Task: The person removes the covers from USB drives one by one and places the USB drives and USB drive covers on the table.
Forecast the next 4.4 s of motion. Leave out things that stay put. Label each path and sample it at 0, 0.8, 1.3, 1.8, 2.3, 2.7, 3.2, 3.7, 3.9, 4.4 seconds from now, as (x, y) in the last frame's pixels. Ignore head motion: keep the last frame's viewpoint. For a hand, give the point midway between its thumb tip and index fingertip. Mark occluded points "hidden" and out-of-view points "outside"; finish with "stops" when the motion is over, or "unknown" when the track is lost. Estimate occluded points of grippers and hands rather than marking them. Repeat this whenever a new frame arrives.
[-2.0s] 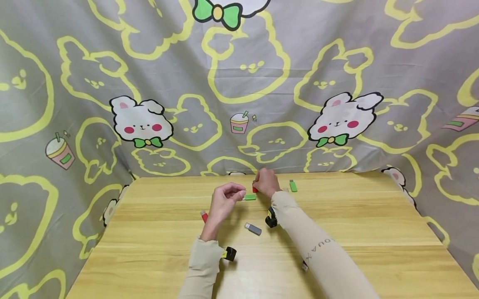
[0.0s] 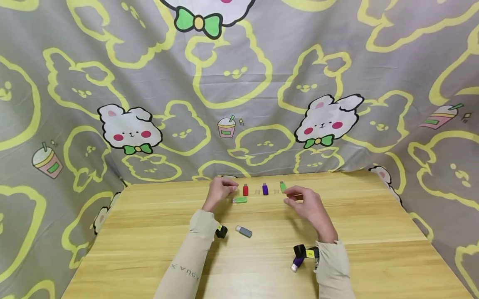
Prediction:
purple USB drive: (296, 264) (296, 264) (296, 264) (296, 264) (296, 264) (296, 264) (296, 260) (294, 259) (293, 258) (286, 236)
clear USB cap: (293, 268) (293, 268) (293, 268) (293, 268) (293, 268) (293, 268) (292, 268) (290, 265) (288, 264) (279, 239)
left hand: (237, 188) (238, 191) (233, 186) (223, 188) (220, 188) (221, 188) (222, 189) stops
right hand: (286, 198) (301, 202) (299, 202) (294, 202) (287, 206) (285, 234) (286, 267) (289, 268) (289, 267) (281, 241)

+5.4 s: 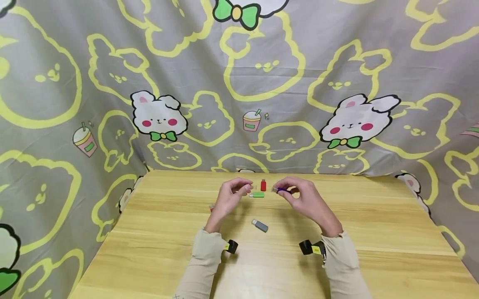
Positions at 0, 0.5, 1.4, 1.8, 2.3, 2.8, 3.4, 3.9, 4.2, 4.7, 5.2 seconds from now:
purple USB drive: (282, 190) (280, 186) (267, 189) (265, 190) (265, 190) (265, 191) (279, 191) (268, 191) (254, 185) (246, 182) (245, 186)
clear USB cap: (275, 189) (274, 184) (262, 188) (261, 189) (261, 190) (261, 191) (243, 183) (238, 181) (236, 180) (235, 179) (231, 179)
left hand: (251, 186) (254, 186) (262, 189) (262, 189) (263, 190) (262, 191) (244, 183) (237, 182) (236, 181) (235, 180) (231, 179)
right hand: (277, 193) (277, 187) (267, 191) (266, 191) (266, 192) (265, 193) (281, 192) (266, 191) (254, 182) (246, 177) (248, 181)

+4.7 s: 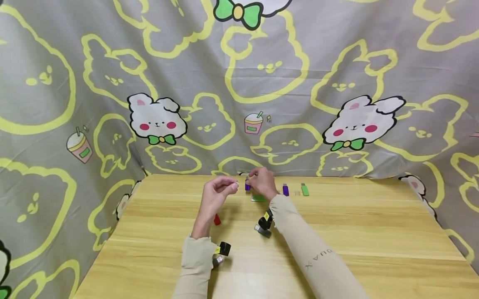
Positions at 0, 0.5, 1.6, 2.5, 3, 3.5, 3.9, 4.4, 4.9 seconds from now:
right hand: (248, 180) (249, 185) (260, 182) (276, 199) (279, 201) (285, 201) (287, 202) (286, 201) (281, 205)

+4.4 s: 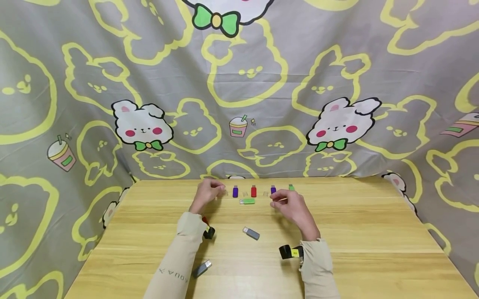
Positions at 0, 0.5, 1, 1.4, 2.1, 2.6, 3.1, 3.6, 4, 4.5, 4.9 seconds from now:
gray USB drive: (252, 233) (252, 233) (252, 233) (250, 233) (255, 220) (256, 204) (253, 201) stops
clear USB cap: (245, 230) (245, 230) (245, 230) (244, 229) (252, 220) (252, 201) (249, 199) stops
left hand: (224, 188) (222, 191) (222, 193) (221, 192) (227, 195) (238, 196) (246, 199) stops
right hand: (272, 202) (267, 206) (255, 218) (247, 232) (255, 226) (255, 207) (254, 203) stops

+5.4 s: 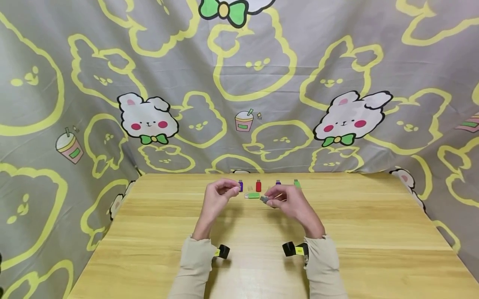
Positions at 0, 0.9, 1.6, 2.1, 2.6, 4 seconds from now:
gray USB drive: (265, 200) (301, 197) (303, 204) stops
clear USB cap: (240, 189) (244, 191) (244, 192) (246, 193) (257, 196) (294, 207)
left hand: (238, 188) (245, 192) (245, 193) (246, 194) (258, 198) (298, 207)
right hand: (267, 201) (302, 194) (305, 203) (306, 205) (313, 195) (324, 187)

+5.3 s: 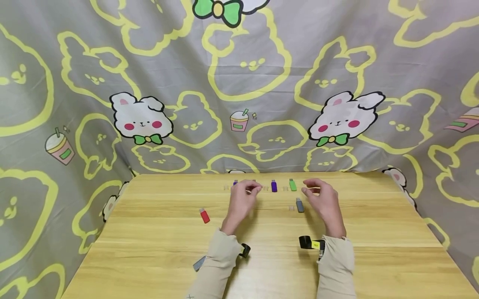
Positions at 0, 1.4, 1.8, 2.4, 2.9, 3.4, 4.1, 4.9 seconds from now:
green USB drive: hidden (246, 196) (245, 197) (254, 190) (261, 195) (257, 195) stops
clear USB cap: hidden (241, 196) (241, 197) (248, 190) (256, 191) (254, 194) stops
left hand: (262, 189) (224, 182) (225, 183) (227, 183) (246, 190) (256, 194) stops
right hand: (305, 186) (245, 198) (245, 198) (251, 192) (261, 195) (259, 196) stops

